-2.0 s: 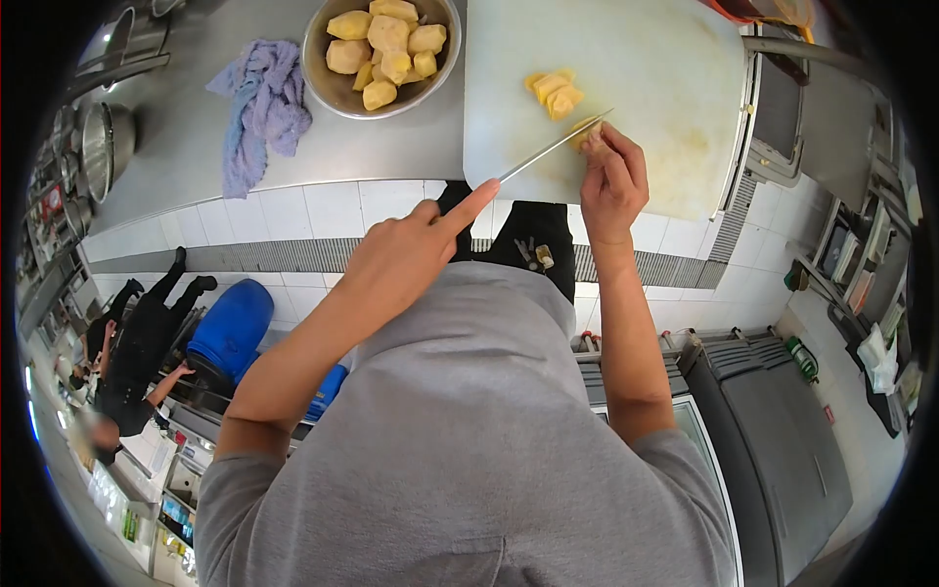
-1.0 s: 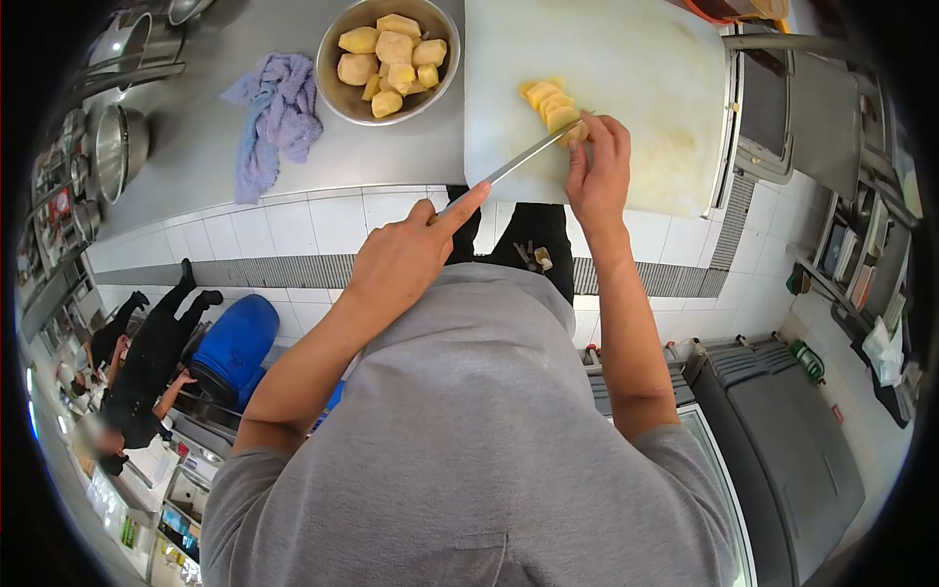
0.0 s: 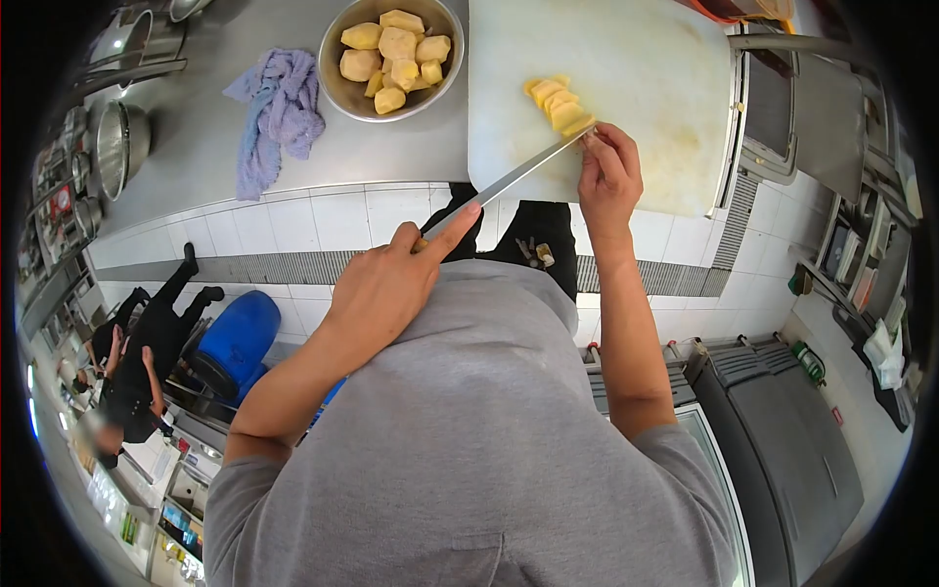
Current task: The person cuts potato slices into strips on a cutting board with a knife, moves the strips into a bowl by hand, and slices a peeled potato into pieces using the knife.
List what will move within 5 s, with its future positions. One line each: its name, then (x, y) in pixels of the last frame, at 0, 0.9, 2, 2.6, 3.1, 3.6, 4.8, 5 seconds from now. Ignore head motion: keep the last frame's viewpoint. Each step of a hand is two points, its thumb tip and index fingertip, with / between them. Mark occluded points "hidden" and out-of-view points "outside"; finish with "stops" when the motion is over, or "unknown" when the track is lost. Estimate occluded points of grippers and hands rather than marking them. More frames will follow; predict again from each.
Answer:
kitchen knife: (514, 175) (522, 165) (525, 168) (518, 186) (526, 183) (545, 160) (527, 191) (527, 192)
left hand: (423, 260)/(472, 203) (447, 238)/(490, 176) (454, 237)/(493, 183) (429, 269)/(482, 212) (445, 265)/(492, 206) (472, 235)/(517, 176) (443, 273)/(494, 214) (444, 275)/(492, 218)

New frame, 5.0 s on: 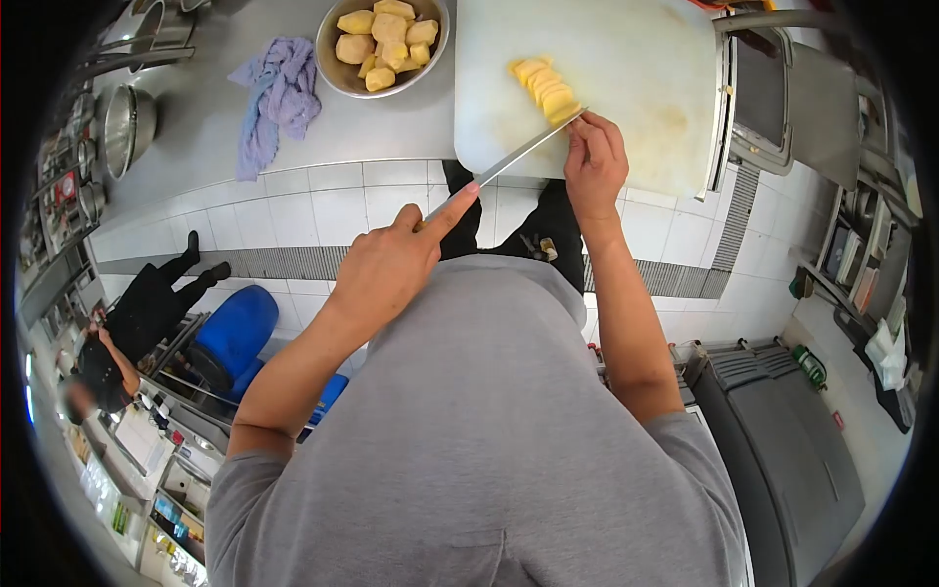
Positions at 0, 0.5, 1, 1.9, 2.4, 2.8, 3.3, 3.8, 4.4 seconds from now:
kitchen knife: (508, 160) (515, 157) (522, 145) (524, 147) (516, 157) (510, 164) (524, 156) (532, 142) (517, 162)
left hand: (427, 242)/(473, 183) (436, 235)/(482, 177) (454, 218)/(498, 158) (461, 217)/(502, 159) (429, 235)/(478, 178) (430, 245)/(479, 183) (451, 232)/(495, 172) (465, 212)/(512, 152) (443, 237)/(489, 176)

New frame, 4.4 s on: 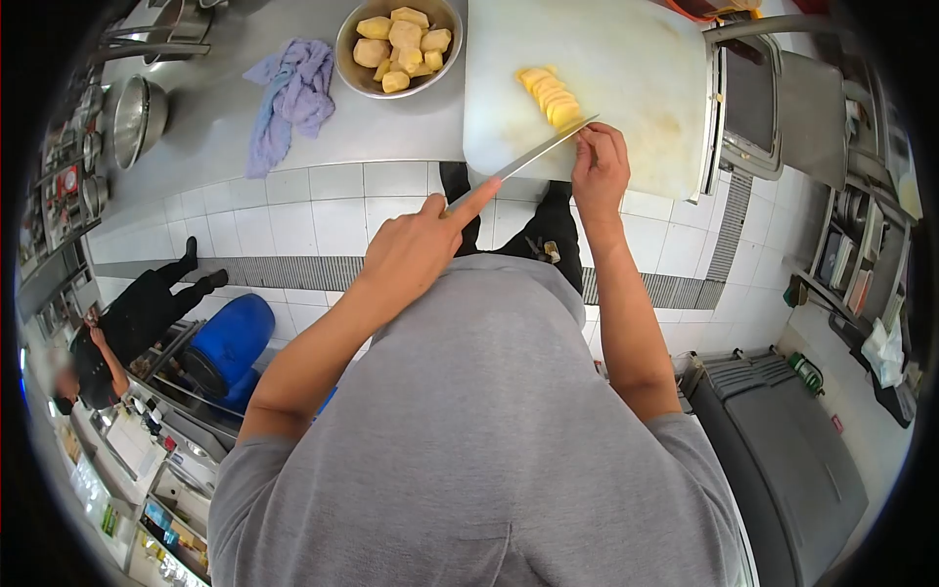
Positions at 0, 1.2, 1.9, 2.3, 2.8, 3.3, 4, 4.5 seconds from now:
kitchen knife: (524, 160) (533, 151) (522, 167) (537, 147) (525, 164) (521, 169) (535, 155) (540, 135)
left hand: (452, 231)/(499, 172) (464, 220)/(508, 162) (448, 241)/(494, 181) (470, 214)/(515, 157) (450, 239)/(497, 179) (448, 244)/(495, 186) (464, 228)/(510, 169) (493, 183)/(536, 122)

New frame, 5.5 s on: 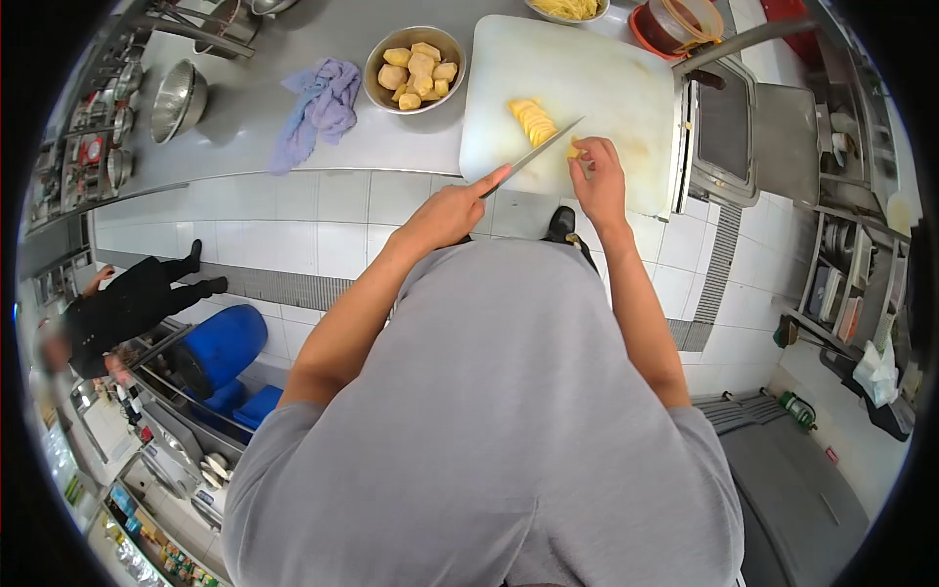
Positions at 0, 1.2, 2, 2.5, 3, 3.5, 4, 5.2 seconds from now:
kitchen knife: (527, 158) (544, 177) (525, 164) (520, 169) (511, 182) (511, 183) (525, 161) (522, 163)
left hand: (496, 196)/(535, 145) (511, 216)/(547, 167) (492, 214)/(517, 163) (481, 225)/(506, 174) (460, 247)/(492, 192) (456, 249)/(487, 198) (480, 216)/(509, 166) (486, 198)/(518, 151)

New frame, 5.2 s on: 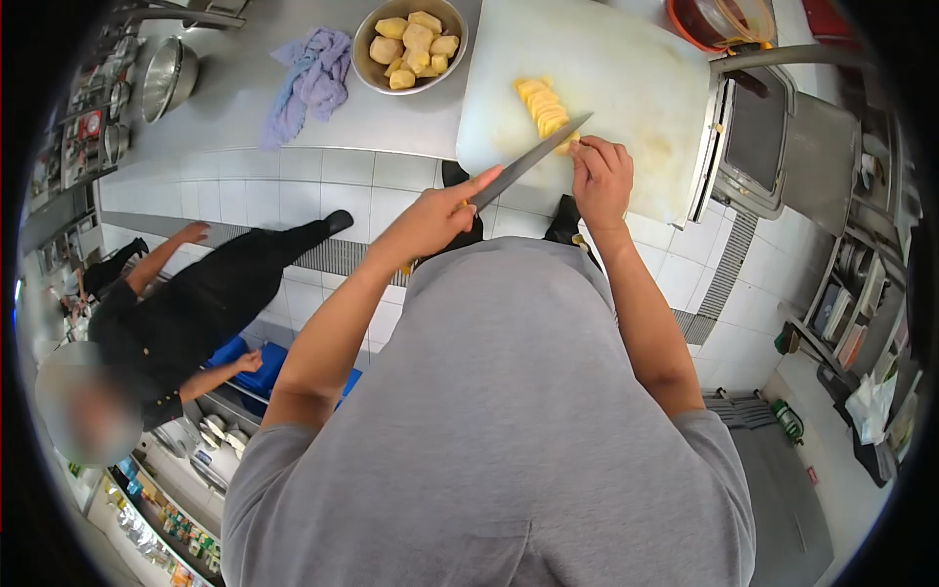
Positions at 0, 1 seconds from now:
left hand: (478, 200)/(519, 148) (468, 229)/(512, 176)

